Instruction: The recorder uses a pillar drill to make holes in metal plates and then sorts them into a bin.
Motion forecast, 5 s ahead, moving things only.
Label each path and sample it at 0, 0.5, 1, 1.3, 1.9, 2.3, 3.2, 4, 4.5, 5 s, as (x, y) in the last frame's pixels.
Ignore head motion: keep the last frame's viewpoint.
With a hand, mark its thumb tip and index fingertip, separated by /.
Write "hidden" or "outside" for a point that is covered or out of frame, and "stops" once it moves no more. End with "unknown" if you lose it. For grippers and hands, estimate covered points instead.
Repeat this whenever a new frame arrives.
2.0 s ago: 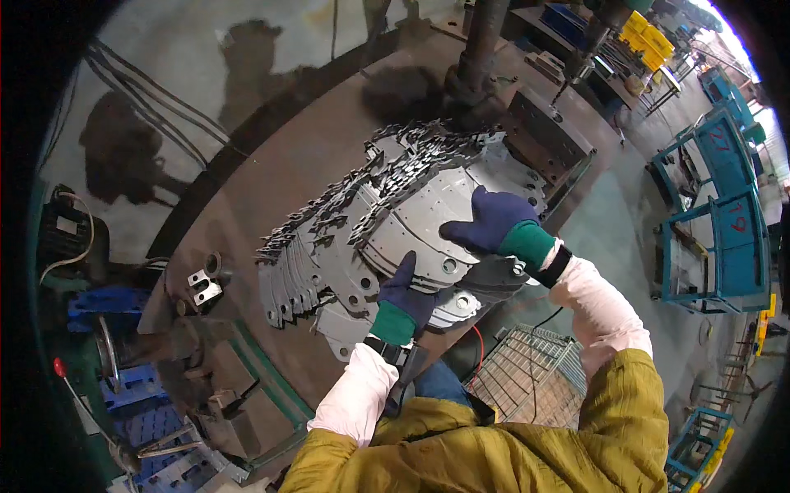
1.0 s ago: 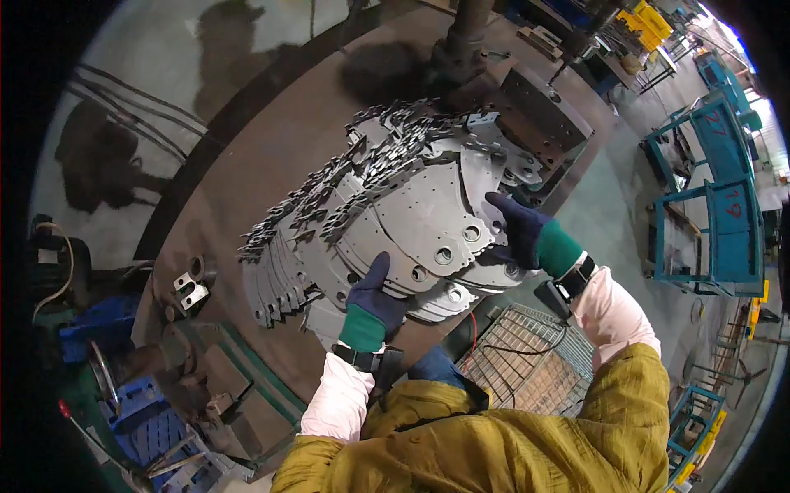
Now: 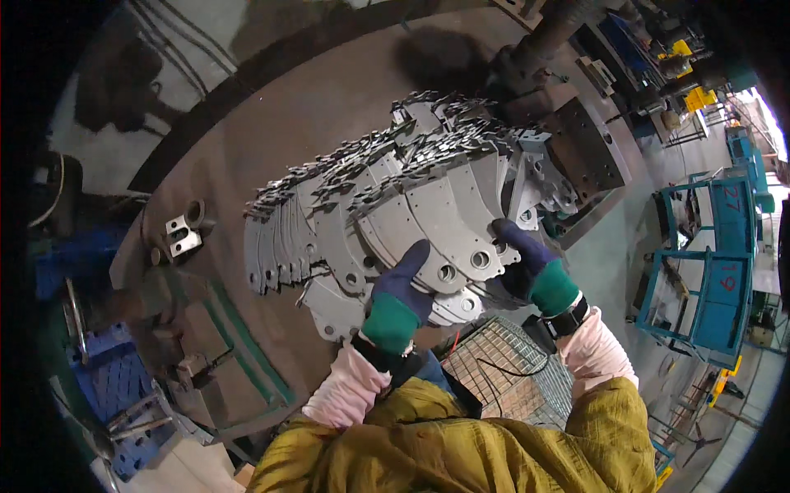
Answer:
stack of curved metal plates: (432, 222) (366, 279) (300, 318) (298, 318) (297, 335) (295, 329) (309, 329) stops
curved metal plate with holes: hidden (177, 417) (177, 417) (177, 417) (177, 417) (177, 417) (177, 417) (172, 408) (172, 408) (173, 401)
curved metal plate with holes: hidden hidden hidden hidden hidden hidden hidden (289, 360) (235, 409) (158, 403)
left hand: (422, 247)/(433, 235) (349, 306)/(357, 288) (291, 342)/(291, 324) (272, 340)/(263, 316) (254, 407)/(253, 400) (220, 455)/(219, 440) (189, 417)/(185, 405) (200, 407)/(201, 399) (194, 404)/(200, 395) (196, 395)/(197, 387)
right hand: (498, 268)/(496, 225) (419, 297)/(421, 280) (339, 341)/(342, 324) (338, 335)/(363, 325) (304, 369)/(326, 336) (298, 358)/(313, 319) (214, 406)/(212, 365) (291, 360)/(325, 339) (278, 417)/(271, 389) (185, 417)/(185, 408)

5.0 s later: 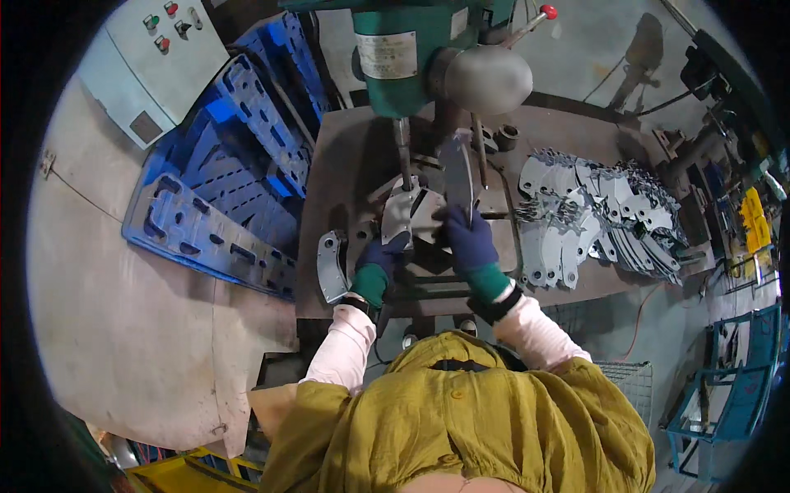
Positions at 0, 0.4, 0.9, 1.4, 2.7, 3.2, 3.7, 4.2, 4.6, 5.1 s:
curved metal plate with holes: (457, 175) (443, 188) (459, 203) (553, 246) (493, 242) stops
drill feed handle with plastic-wrapped knob: (484, 79) (484, 79) (484, 79) (484, 79) (508, 88) (539, 96) (512, 88) (555, 82) (537, 77) (524, 71)
left hand: (402, 239)/(402, 237) (408, 232)/(411, 234) (414, 251)/(409, 249) (350, 233)/(347, 219) (427, 47)/(433, 27) (423, 29)/(431, 24) (396, 31)/(403, 21) (315, 146)/(321, 132) (391, 254)/(393, 251) (405, 232)/(411, 236)
right hand: (443, 219)/(438, 217) (440, 226)/(443, 219) (453, 246)/(456, 221) (541, 272)/(551, 255) (525, 60)/(529, 10) (539, 73)/(563, 27) (500, 53)/(509, 8) (613, 94)/(556, 95) (537, 54)/(457, 68) (524, 36)/(449, 42)

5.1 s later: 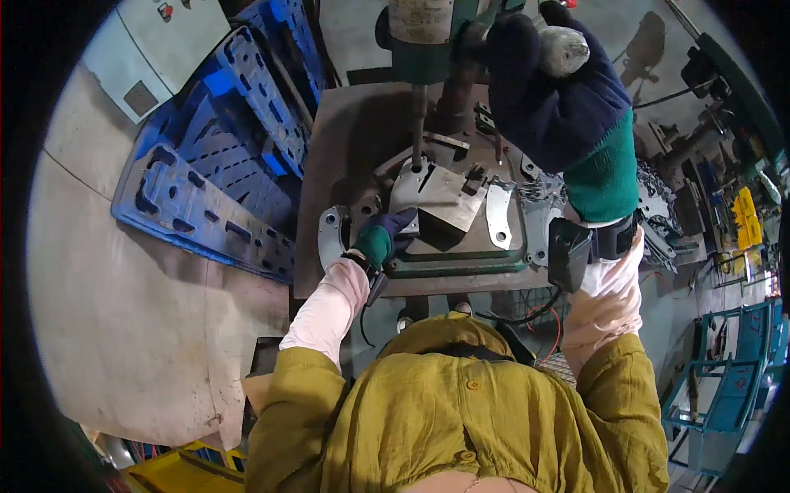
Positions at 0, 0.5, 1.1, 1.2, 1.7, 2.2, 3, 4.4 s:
drill feed handle with plastic-wrapped knob: (553, 49) (561, 70) (500, 117) (502, 117) (498, 114) (508, 111) (506, 105) (504, 96)
right hand: (564, 17)/(491, 12) (553, 35)/(498, 35) (469, 174)/(463, 154) (469, 167)/(467, 147) (474, 167)/(468, 155) (482, 138)/(481, 135) (485, 125)/(490, 120) (485, 114)/(489, 111)

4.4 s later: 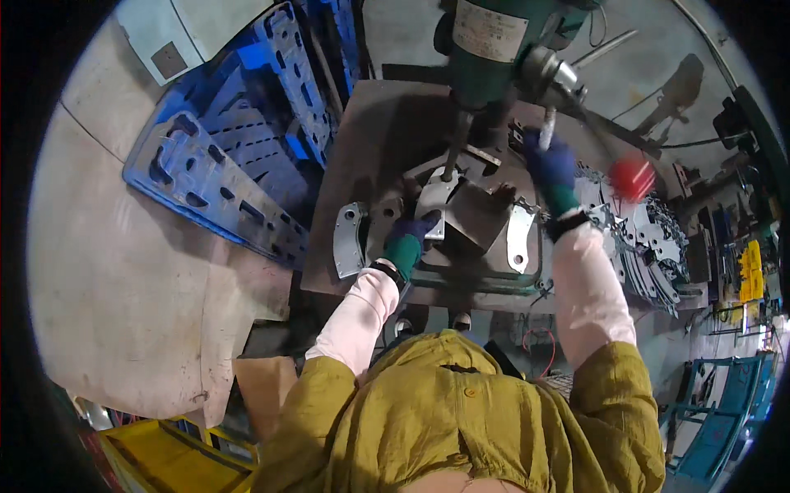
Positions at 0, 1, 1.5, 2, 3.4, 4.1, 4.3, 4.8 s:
curved metal plate with holes: (433, 201) (389, 236) (359, 230) (353, 235) stops
curved metal plate with holes: (518, 238) (518, 238) (527, 237) (524, 239) (439, 200) stops
drill feed handle with plastic-wrapped knob: (549, 121) (615, 99) (615, 99) (615, 99) (629, 105) (545, 136) (546, 133) (554, 131)
left hand: (436, 214)/(423, 225) (368, 261)/(365, 255) (355, 254)/(339, 242) (347, 248)/(319, 245) (443, 209)/(440, 219) (439, 217)/(429, 225) (437, 225)/(419, 226) (443, 217)/(426, 223)
right hand: (528, 136)/(532, 133) (561, 203)/(542, 199) (525, 263)/(544, 243) (516, 280)/(519, 256) (619, 58)/(562, 40) (518, 161)/(512, 154) (519, 155)/(522, 150) (534, 148)/(543, 141)

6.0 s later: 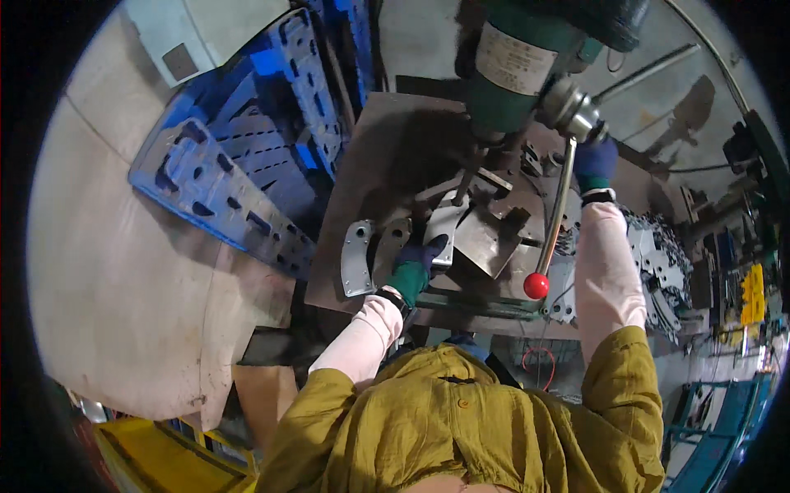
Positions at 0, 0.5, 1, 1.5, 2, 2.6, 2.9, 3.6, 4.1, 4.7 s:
curved metal plate with holes: (443, 226) (446, 223) (442, 232) (346, 259) (352, 248) (356, 254) stops
curved metal plate with holes: hidden hidden hidden hidden hidden (556, 282) (573, 274) (441, 256) (443, 223) (441, 225)
drill feed handle with plastic-wrapped knob: (590, 129) (558, 154) (644, 139) (628, 139) (628, 139) (628, 139) (628, 139) (628, 139) (646, 147) (557, 166)
left hand: (443, 238)/(430, 240) (447, 229)/(438, 241) (439, 238)/(434, 240) (332, 269)/(324, 268) (340, 285)/(332, 266) (337, 264)/(322, 258) (404, 262)/(406, 243) (440, 287)/(440, 266) (444, 233)/(440, 246) (445, 232)/(439, 243)
right hand: (574, 126)/(587, 118) (532, 186)/(527, 180) (643, 108)/(596, 96) (593, 281)/(574, 281) (573, 310)/(567, 312) (554, 304)/(562, 306) (582, 300)/(586, 297) (581, 210)/(552, 195) (639, 109)/(594, 107) (524, 202)/(518, 187)

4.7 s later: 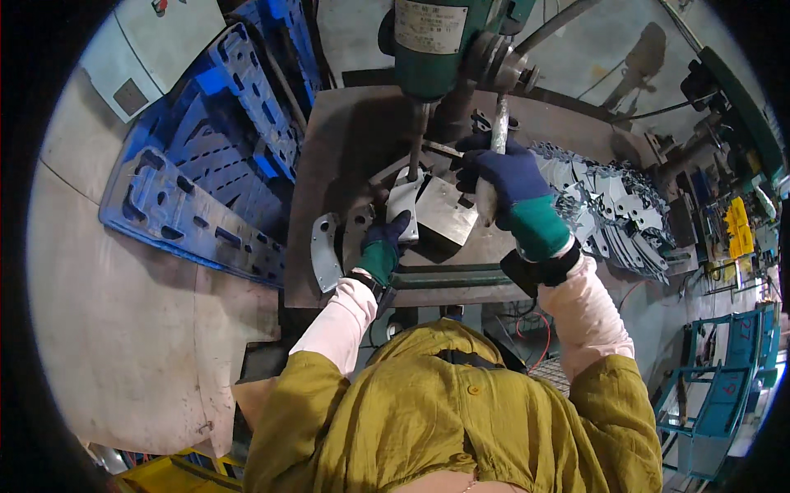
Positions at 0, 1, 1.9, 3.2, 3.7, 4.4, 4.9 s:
curved metal plate with holes: (402, 205) (403, 204) (404, 208) (329, 251) (321, 249) stops
drill feed handle with plastic-wrapped knob: (500, 121) (505, 114) (534, 81) (559, 69) stops
left hand: (407, 210)/(405, 224) (408, 214)/(390, 228) (410, 217)/(388, 218) (327, 266)/(321, 263) (318, 264)/(302, 261) (316, 265)/(299, 258) (296, 255)/(282, 252)
right hand: (473, 161)/(465, 149) (488, 132)/(496, 125) (520, 83)/(527, 65) (570, 209)/(551, 208) (546, 275)/(551, 270) (532, 264)/(544, 257) (541, 264)/(559, 259)

